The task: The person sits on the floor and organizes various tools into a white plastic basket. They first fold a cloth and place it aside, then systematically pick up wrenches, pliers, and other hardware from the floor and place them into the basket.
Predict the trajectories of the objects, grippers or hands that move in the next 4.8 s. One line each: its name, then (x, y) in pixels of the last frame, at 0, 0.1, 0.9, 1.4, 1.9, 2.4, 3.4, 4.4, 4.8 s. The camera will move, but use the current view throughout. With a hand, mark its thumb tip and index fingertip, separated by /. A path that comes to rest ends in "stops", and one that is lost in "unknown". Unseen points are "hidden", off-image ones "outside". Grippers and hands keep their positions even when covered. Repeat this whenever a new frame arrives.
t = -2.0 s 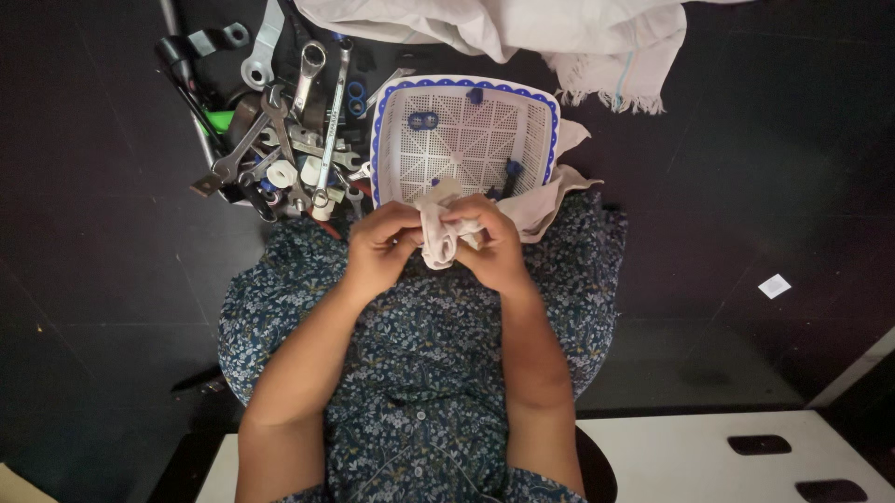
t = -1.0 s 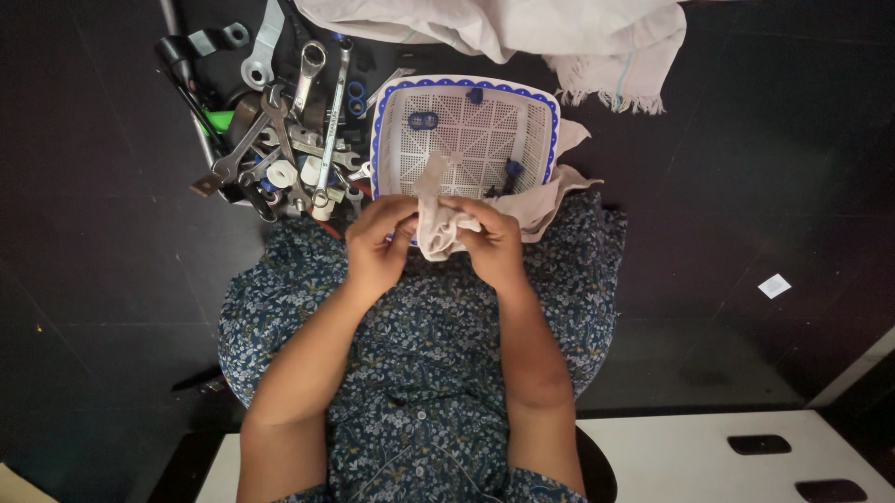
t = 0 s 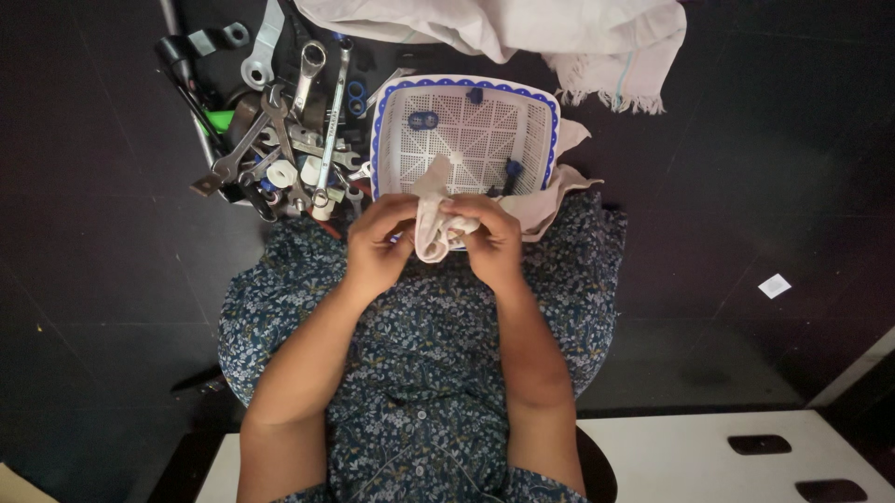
beige wiping cloth: (442, 224) (445, 227) (571, 218) (572, 217) (569, 215) (602, 198) (684, 194) (671, 193) (667, 193)
bunch of small blue and black parts: (506, 179) (506, 179) (506, 179) (506, 179) (506, 179) (506, 179) (502, 110) hidden hidden
long silver ring spanner: (334, 119) (334, 119) (334, 119) (345, 110) (344, 110) (345, 108) (352, 105) stops
left hand: (419, 227)/(425, 205) (422, 229)/(426, 207) (313, 183)/(313, 157) (334, 184)/(328, 162) (345, 182)/(334, 166) (362, 171)/(348, 154) (521, 144)/(518, 128) (521, 197)/(512, 181) (526, 203)/(517, 188)
right hand: (456, 224)/(450, 206) (458, 219)/(451, 204) (614, 206)/(613, 198) (612, 207)/(617, 198) (613, 205)/(611, 195) (661, 220)/(653, 212) (753, 216)/(742, 181) (749, 222)/(734, 177) (744, 218)/(728, 172)

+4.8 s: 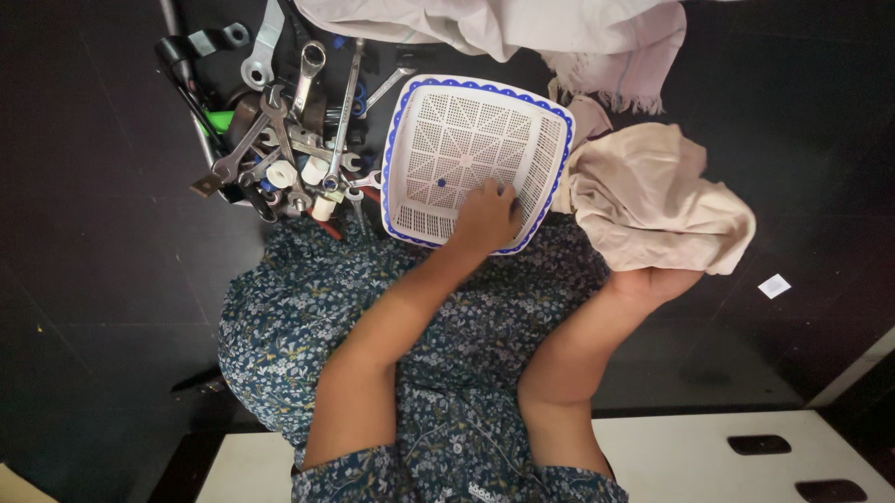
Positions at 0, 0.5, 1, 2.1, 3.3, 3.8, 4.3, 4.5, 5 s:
beige wiping cloth: (654, 198) (650, 196) (648, 196) (646, 194) (643, 196) (653, 193) (593, 150) stops
bunch of small blue and black parts: hidden hidden hidden (506, 192) (500, 129) stops
left hand: (518, 209)/(509, 195) (514, 210)/(499, 204) (515, 216)/(500, 210) (518, 200)/(507, 206) (491, 232)/(487, 226) (338, 227)/(286, 184) (262, 176)/(216, 140) (234, 166)/(221, 156) (239, 173)/(231, 171)
right hand: (728, 222)/(712, 178) (721, 225)/(707, 184) (720, 226)/(705, 185) (717, 223)/(698, 182) (714, 224)/(697, 188) (700, 213)/(707, 192) (585, 205)/(586, 165) (545, 187)/(549, 159) (515, 189)/(526, 162)

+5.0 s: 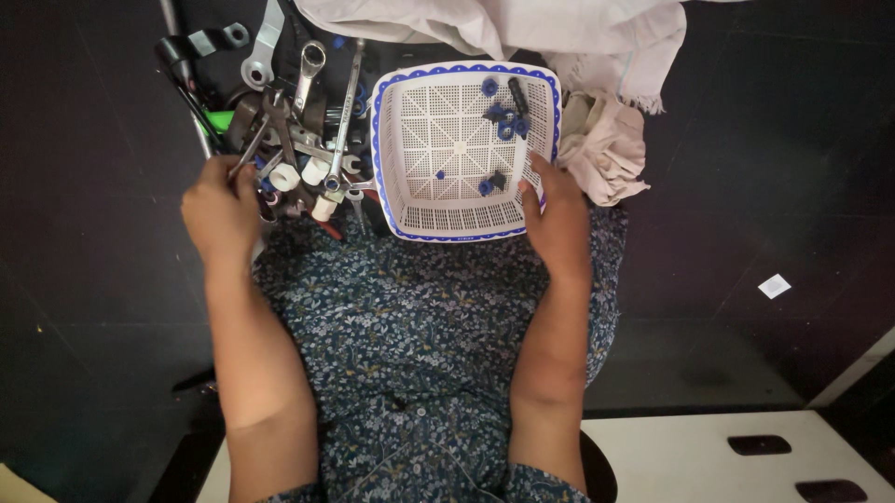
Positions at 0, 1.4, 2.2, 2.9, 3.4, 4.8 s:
silver open-end wrench: (252, 144) (250, 173) (471, 168) (409, 152) stops
silver open-end wrench: hidden (261, 179) (477, 163) (445, 149) (406, 150) (406, 150)
dark open-end wrench: (284, 136) (284, 136) (284, 136) (284, 136) (278, 125) (384, 188)
left hand: (247, 167)/(239, 165) (217, 212)/(221, 184) (382, 213)/(372, 168) (346, 196)/(342, 155) (314, 161)/(271, 112) (365, 183)/(354, 159)
right hand: (523, 183)/(534, 156) (496, 192)/(502, 167) (458, 168)/(457, 157) (432, 155)/(432, 148) (435, 165)/(437, 139) (381, 212)/(380, 204)

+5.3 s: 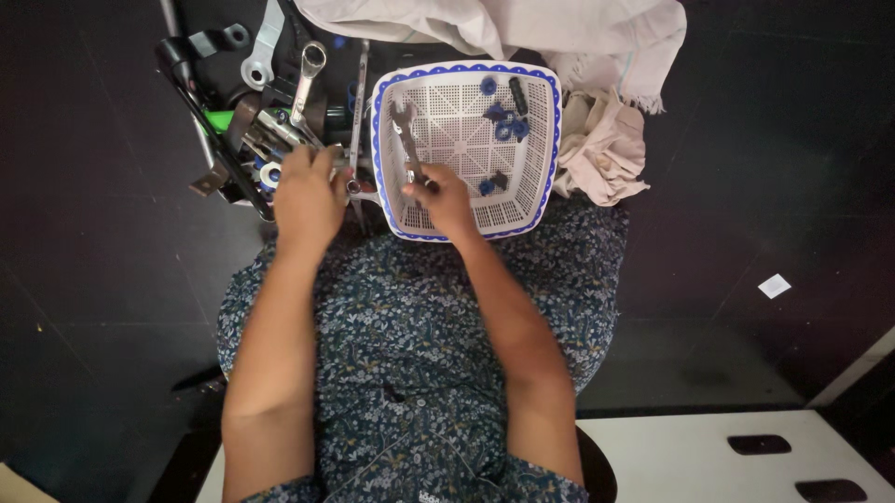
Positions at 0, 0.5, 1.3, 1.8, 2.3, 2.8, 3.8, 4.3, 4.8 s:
long silver ring spanner: (358, 112) (358, 111) (339, 131) (445, 153) (499, 148) (504, 145) (483, 142) stops
small silver wrench: (308, 131) (308, 131) (308, 131) (308, 131) (308, 131) (308, 131) (308, 131) (331, 127) (397, 196)
left hand: (349, 171)/(339, 151) (365, 169)/(337, 162) (315, 178)/(316, 186) (432, 239)/(422, 225) (340, 181)/(328, 166) (253, 157)/(239, 152) (359, 170)/(365, 152) (328, 170)/(325, 168) (369, 199)/(366, 192)
right hand: (404, 188)/(408, 166) (414, 183)/(414, 155) (405, 183)/(403, 163) (435, 179)/(426, 182) (484, 176)/(493, 178) (483, 173)/(495, 176) (474, 173)/(491, 161) (465, 169)/(480, 147) (403, 195)/(392, 176)

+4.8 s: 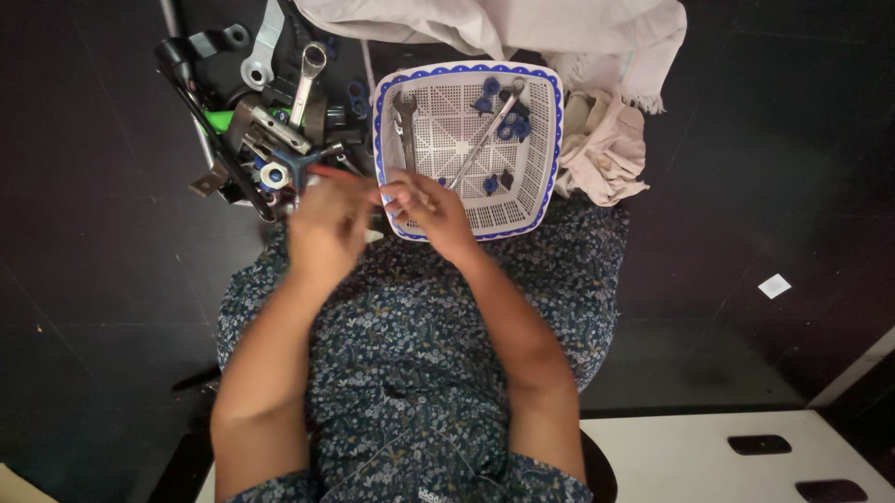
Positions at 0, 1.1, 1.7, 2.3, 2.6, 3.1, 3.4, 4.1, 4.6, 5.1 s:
small silver wrench: (397, 196) (405, 146) (407, 150) stops
thin silver wrench: (368, 67) (368, 46) (387, 133) (423, 150) (417, 150) (434, 144) (434, 144) hidden hidden hidden
short silver wrench: hidden hidden hidden hidden hidden hidden (402, 199) (427, 139) (432, 146) (432, 146)
left hand: (369, 199)/(366, 192) (374, 61)/(352, 64) (380, 139)/(376, 133) (366, 225)/(362, 201) (370, 208)/(367, 166) (350, 184)/(348, 179) (355, 197)/(356, 188) (372, 234)/(369, 195) (363, 211)/(363, 186) (370, 211)/(365, 194)
right hand: (403, 194)/(392, 176) (416, 168)/(412, 148) (407, 178)/(407, 152) (427, 177)/(424, 164) (417, 183)/(418, 170) (412, 187)/(413, 169) (406, 198)/(402, 176) (425, 170)/(429, 149) (426, 175)/(428, 155) (420, 182)/(414, 168)

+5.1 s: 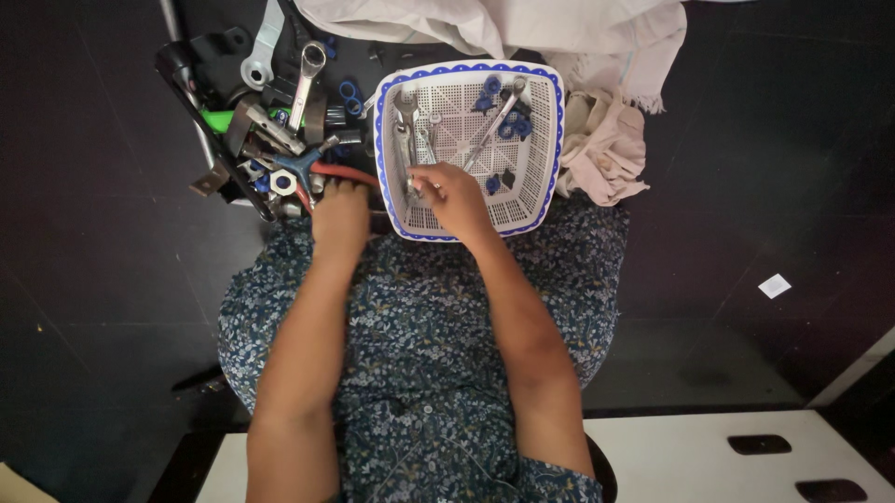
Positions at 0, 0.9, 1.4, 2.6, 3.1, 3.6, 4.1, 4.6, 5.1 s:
small steel spanner: hidden hidden hidden (350, 224) (407, 186) (429, 155) (428, 146) (428, 146) hidden
tubular steel box spanner: (275, 129) (275, 129) (275, 129) (275, 129) (275, 129) (275, 129) (268, 122) (269, 124) (421, 168)
left hand: (363, 212)/(359, 196) (376, 197)/(364, 189) (351, 194)/(349, 194) (364, 228)/(346, 226) (343, 220)/(315, 194) (266, 160)/(231, 125) (280, 126)/(228, 93) (283, 138)/(247, 88) (335, 164)/(316, 129)
right hand: (414, 182)/(408, 169) (438, 176)/(444, 171) (441, 164)/(442, 147) (395, 207)/(390, 182) (400, 200)/(397, 197) (428, 174)/(430, 156) (423, 173)/(426, 153) (404, 182)/(402, 159) (410, 188)/(413, 177)

